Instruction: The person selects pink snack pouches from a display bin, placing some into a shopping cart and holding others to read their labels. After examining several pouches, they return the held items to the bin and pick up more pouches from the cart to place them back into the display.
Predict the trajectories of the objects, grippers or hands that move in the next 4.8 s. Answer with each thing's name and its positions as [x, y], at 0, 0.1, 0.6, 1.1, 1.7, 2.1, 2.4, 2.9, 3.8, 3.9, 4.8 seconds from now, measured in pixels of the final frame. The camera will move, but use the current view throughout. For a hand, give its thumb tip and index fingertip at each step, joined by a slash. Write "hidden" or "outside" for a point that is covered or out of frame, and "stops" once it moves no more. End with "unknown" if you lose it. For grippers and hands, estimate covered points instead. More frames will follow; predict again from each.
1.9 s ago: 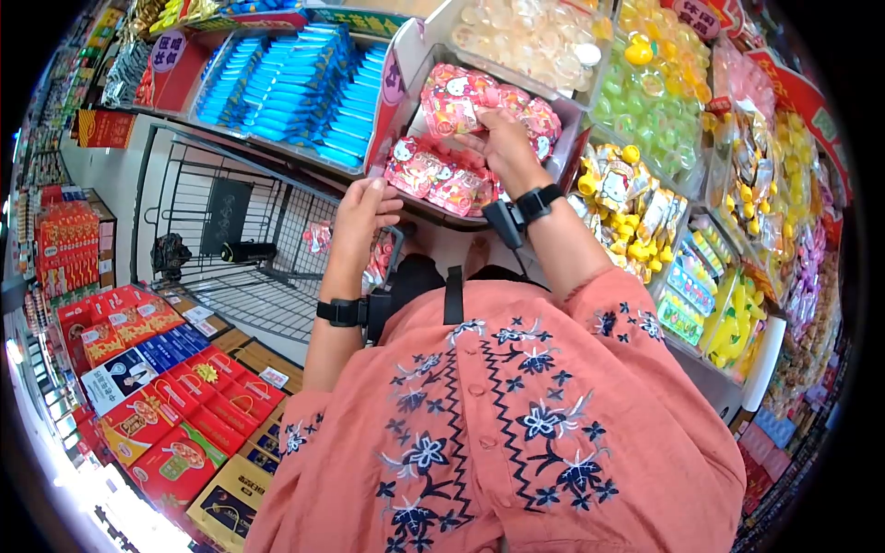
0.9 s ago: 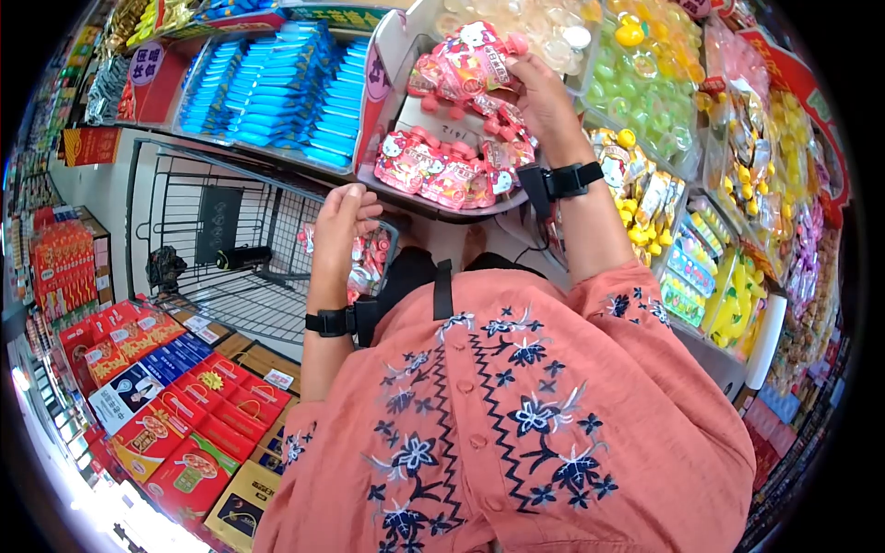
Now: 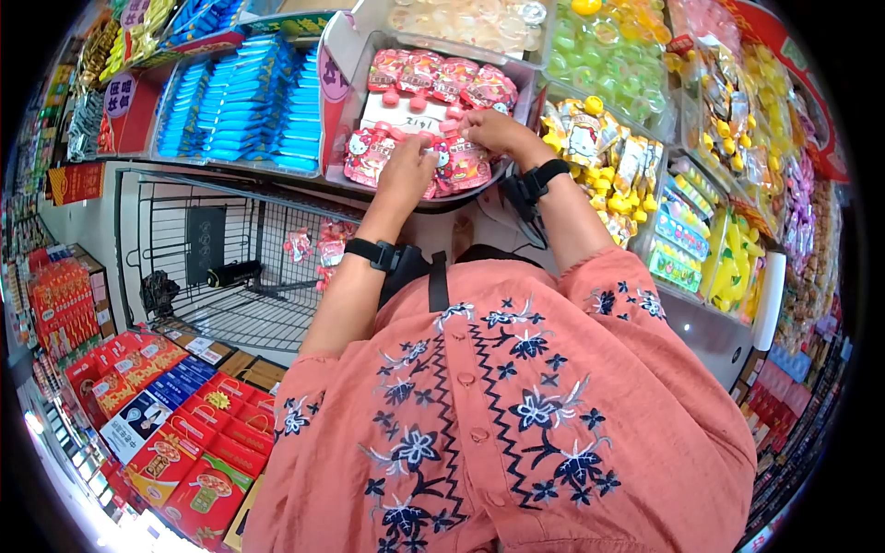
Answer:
pink Hello Kitty spout pouch: hidden hidden hidden hidden hidden hidden hidden [327, 280] [259, 263] [243, 240] [392, 142]
left hand: [435, 155]/[425, 142] [439, 158]/[428, 141] [448, 159]/[433, 137] [450, 172]/[443, 136] [314, 153]/[306, 143] [307, 256]/[304, 258] [325, 271]/[323, 267] [339, 283]/[339, 265] [252, 274]/[258, 266] [233, 258]/[239, 244] [391, 176]/[382, 142]
right hand: [459, 133]/[462, 136] [460, 134]/[463, 136] [476, 138]/[475, 127] [471, 155]/[472, 136] [462, 61]/[460, 55] [345, 227]/[347, 220] [353, 238]/[355, 238] [352, 241]/[357, 238] [326, 213]/[328, 211] [304, 207]/[306, 198] [400, 109]/[380, 121]

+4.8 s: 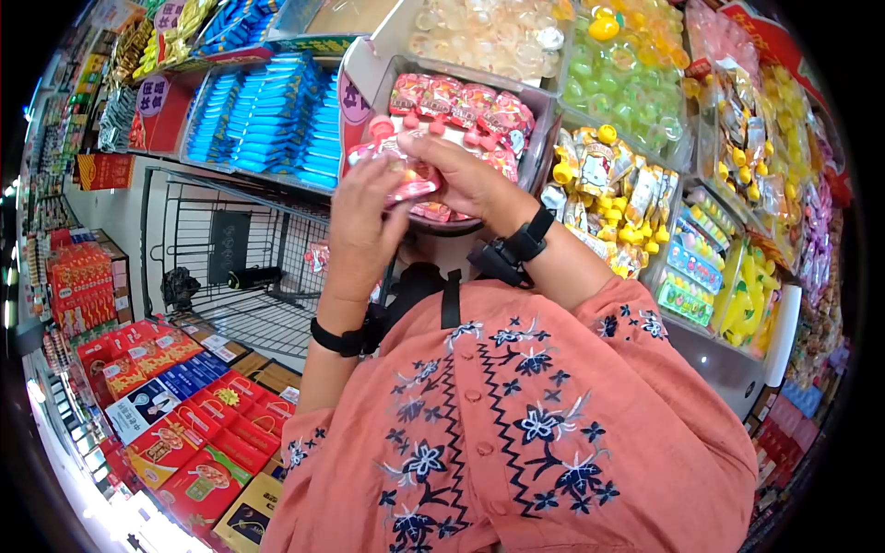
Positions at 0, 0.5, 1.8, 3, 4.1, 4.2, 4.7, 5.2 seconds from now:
pink Hello Kitty spout pouch: [398, 171] [404, 176] [435, 188] [440, 196] stops
pink Hello Kitty spout pouch: [317, 257] [317, 257] [317, 257] [317, 257] [317, 257] [317, 257] [331, 259] [282, 254]
left hand: [398, 202]/[389, 170] [373, 169]/[378, 168] [411, 185]/[400, 180] [342, 200]/[321, 183] [325, 260]/[317, 262] [317, 255]/[310, 263] [320, 269]/[324, 274] [274, 265]/[275, 265]
right hand: [408, 139]/[391, 149] [415, 149]/[404, 153] [458, 180]/[466, 171] [443, 129]/[440, 128] [343, 255]/[345, 257] [342, 259]/[344, 260] [334, 260]/[337, 264] [312, 255]/[314, 256]

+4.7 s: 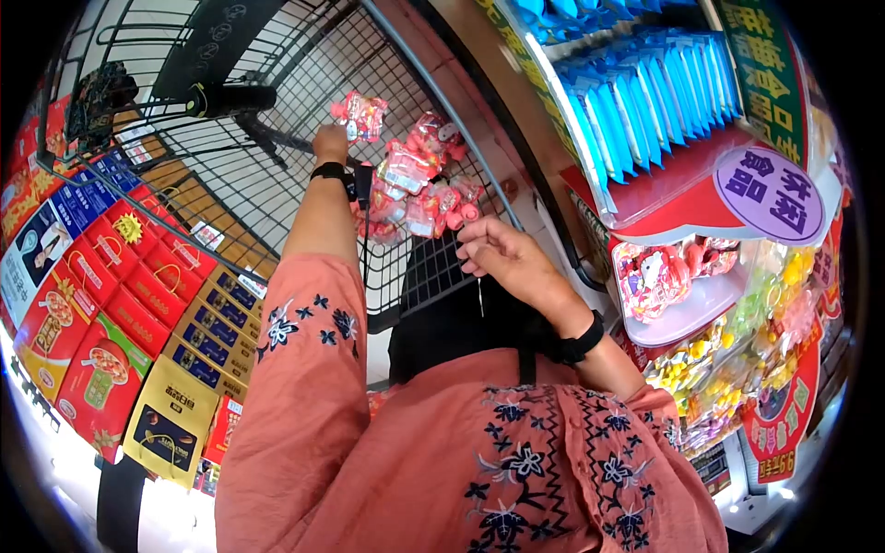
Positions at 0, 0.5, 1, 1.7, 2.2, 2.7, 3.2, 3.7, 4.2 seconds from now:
pink Hello Kitty spout pouch: [359, 118] [338, 126] [613, 371] [677, 381] [685, 374] [686, 369] [703, 369] [714, 364] [713, 360]
left hand: [340, 126]/[339, 131] [318, 146]/[316, 142] [608, 419]/[609, 396] [704, 424]/[684, 406] [707, 412]/[712, 385] [708, 396]/[715, 371] [674, 398]/[674, 383] [681, 415]/[678, 398] [681, 402]/[679, 388]
right hand: [471, 246]/[460, 239] [495, 282]/[480, 263] [707, 399]/[677, 371] [727, 394]/[716, 384] [735, 393]/[720, 386] [732, 396]/[724, 385] [741, 409]/[733, 399] [709, 404]/[695, 394] [715, 408]/[710, 390]

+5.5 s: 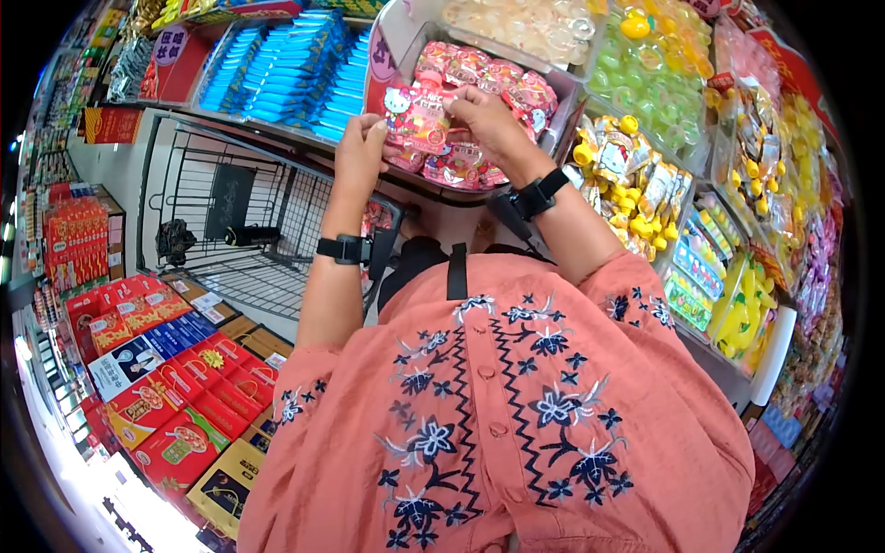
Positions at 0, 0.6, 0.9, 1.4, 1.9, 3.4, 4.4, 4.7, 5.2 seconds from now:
pink Hello Kitty spout pouch: [418, 119] [406, 141] [410, 140] [410, 137] [409, 137] [407, 145] stops
pink Hello Kitty spout pouch: hidden hidden hidden hidden hidden [344, 228] [355, 229] [347, 227] [283, 178]
left hand: [385, 123]/[382, 122] [368, 162]/[367, 158] [408, 156]/[405, 142] [443, 176]/[429, 151] [442, 177]/[425, 152] [334, 240]/[330, 242] [353, 230]/[345, 230] [342, 230]/[336, 232] [287, 190]/[271, 179]
right hand: [445, 100]/[448, 104] [428, 128]/[425, 130] [439, 128]/[437, 123] [440, 135]/[436, 132] [440, 133]/[436, 131] [363, 165]/[363, 173] [356, 210]/[357, 215] [354, 208]/[358, 214] [301, 179]/[299, 167]

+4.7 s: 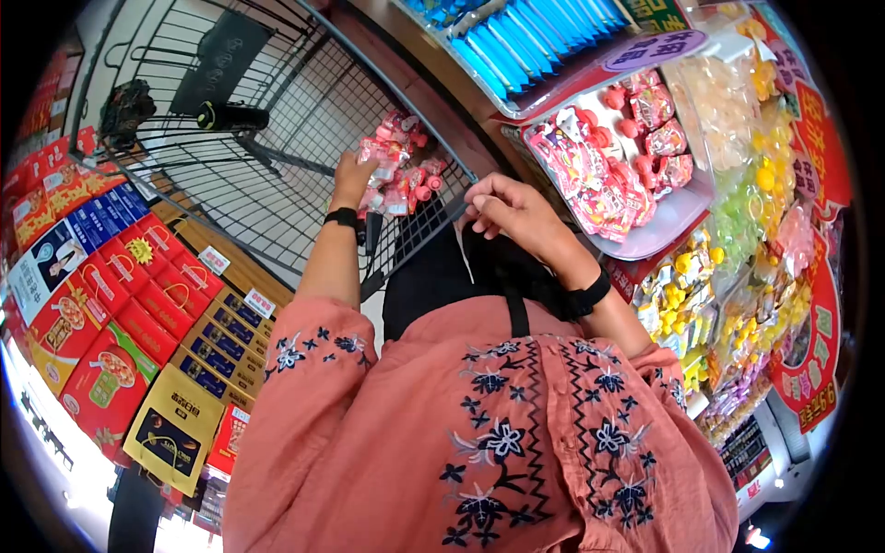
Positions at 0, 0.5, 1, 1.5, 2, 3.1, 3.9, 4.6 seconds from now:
pink Hello Kitty spout pouch: [380, 158] [487, 170] [672, 200] [670, 209] [648, 206] [630, 110] [625, 108] [622, 107]
left hand: [375, 160]/[362, 156] [472, 189]/[437, 140] [675, 249]/[684, 203] [678, 198]/[663, 197] [655, 220]/[637, 200] [592, 164]/[565, 149] [582, 170]/[560, 153] [572, 175]/[556, 168]
right hand: [478, 199]/[471, 203] [556, 229]/[529, 173] [711, 219]/[697, 199] [711, 232]/[695, 207] [679, 220]/[663, 200] [649, 124]/[639, 119] [650, 129]/[658, 116] [646, 130]/[658, 109]

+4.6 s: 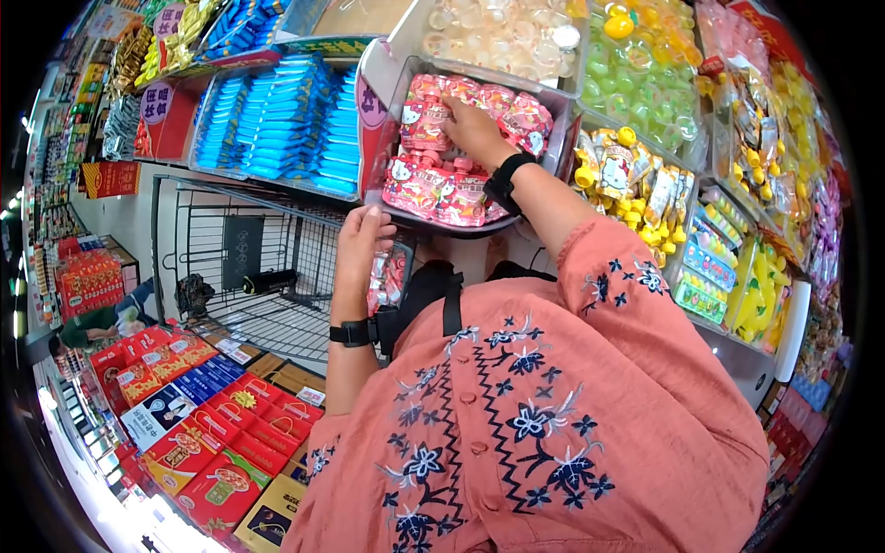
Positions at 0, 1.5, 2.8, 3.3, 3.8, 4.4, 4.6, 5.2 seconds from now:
pink Hello Kitty spout pouch: [427, 124] [428, 127] [504, 146] [532, 144] [538, 147] [528, 141] [529, 137] [507, 149]
left hand: [374, 208]/[381, 209] [350, 245]/[357, 245] [474, 120]/[471, 113] [503, 124]/[508, 132] [511, 139]/[504, 117] [506, 152]/[503, 131] [503, 159]/[501, 139] [300, 238]/[299, 233]
right hand: [446, 123]/[446, 99] [446, 129]/[450, 130] [510, 119]/[515, 124] [558, 102]/[555, 103] [548, 128]/[542, 124] [528, 156]/[526, 149] [526, 160]/[524, 151] [422, 188]/[415, 186]

